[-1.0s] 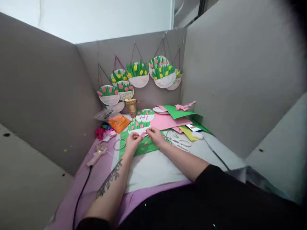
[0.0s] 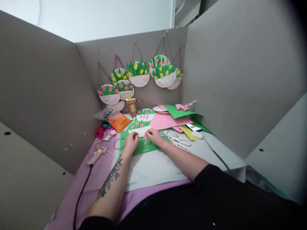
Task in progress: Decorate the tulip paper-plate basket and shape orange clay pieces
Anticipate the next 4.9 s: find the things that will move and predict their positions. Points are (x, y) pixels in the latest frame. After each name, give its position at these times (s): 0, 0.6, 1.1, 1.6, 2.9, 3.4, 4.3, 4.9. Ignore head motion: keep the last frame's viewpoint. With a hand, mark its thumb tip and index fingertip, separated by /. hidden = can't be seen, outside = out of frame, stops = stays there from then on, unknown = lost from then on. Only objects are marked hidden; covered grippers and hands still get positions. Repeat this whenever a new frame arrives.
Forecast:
left hand: (137, 136)/(138, 136) (131, 137)/(130, 139) (140, 139)/(138, 142) (140, 139)/(138, 142) (132, 139)/(129, 137) (138, 140)/(139, 140) (140, 139)/(139, 141) (140, 138)/(141, 141)
right hand: (146, 133)/(147, 137) (143, 135)/(140, 135) (144, 135)/(141, 134) (144, 135)/(143, 134) (146, 143)/(143, 140) (144, 140)/(144, 135) (144, 136)/(145, 131) (145, 137)/(142, 136)

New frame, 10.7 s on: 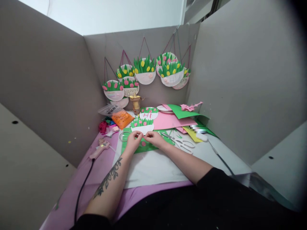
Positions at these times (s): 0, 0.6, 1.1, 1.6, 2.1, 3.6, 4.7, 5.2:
pink paper tulip cutout: (143, 144) (143, 144) (143, 144) (144, 144) (146, 145) (145, 138) stops
left hand: (142, 134)/(142, 135) (141, 133)/(141, 136) (145, 136)/(145, 138) (144, 143)/(140, 141) (146, 145)/(146, 145) (146, 139)/(145, 137) (147, 139)/(142, 134) (148, 139)/(142, 135)

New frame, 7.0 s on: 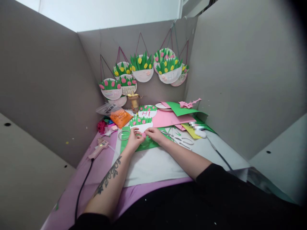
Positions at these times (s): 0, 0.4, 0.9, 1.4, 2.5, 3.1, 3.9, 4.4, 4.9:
pink paper tulip cutout: (143, 135) (146, 134) (145, 136) (146, 135) (144, 133) (144, 134) (143, 133) (140, 134) (136, 133)
left hand: (146, 136)/(139, 130) (147, 138)/(141, 130) (146, 136)/(140, 131) (146, 136)/(142, 132) (144, 133)/(139, 132) (143, 135)/(140, 132) (143, 135)/(140, 132) (141, 132)/(140, 135) (136, 129)/(137, 133)
right hand: (145, 133)/(145, 135) (146, 132)/(147, 135) (145, 132)/(146, 135) (146, 131)/(147, 135) (143, 133)/(144, 136) (144, 133)/(147, 137) (142, 135)/(145, 136) (149, 134)/(149, 135) (184, 144)/(184, 142)

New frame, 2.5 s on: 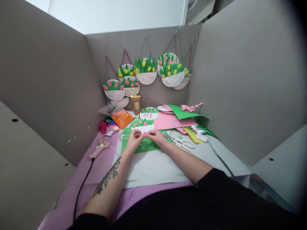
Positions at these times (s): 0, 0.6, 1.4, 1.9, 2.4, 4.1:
pink paper tulip cutout: (145, 135) (146, 136) (144, 135) (142, 136) (137, 134) (143, 128)
left hand: (145, 134)/(140, 133) (145, 137)/(142, 133) (144, 137)/(141, 134) (143, 134)/(142, 136) (138, 131)/(138, 134) (144, 124)/(140, 124)
right hand: (145, 135)/(146, 138) (146, 134)/(149, 139) (143, 136)/(147, 138) (151, 136)/(150, 137) (185, 148)/(185, 145) unknown

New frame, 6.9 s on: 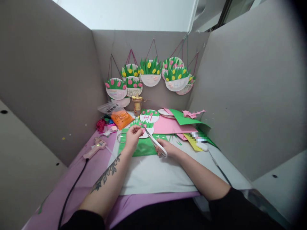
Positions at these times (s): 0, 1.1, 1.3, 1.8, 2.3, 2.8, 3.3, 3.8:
pink paper tulip cutout: (143, 129) (143, 130) (143, 130) (143, 128) (143, 129) (144, 132) (145, 133) (147, 135)
white-handled scissors: (154, 141) (154, 140) (154, 140) (155, 140) (155, 140) (169, 137) (173, 149) (178, 148)
right hand: (156, 151)/(156, 147) (155, 150)/(155, 147) (156, 150)/(155, 147) (156, 151)/(156, 147) (156, 150)/(157, 148) (170, 145)/(172, 144) (174, 144)/(172, 144) (147, 135)/(151, 139)

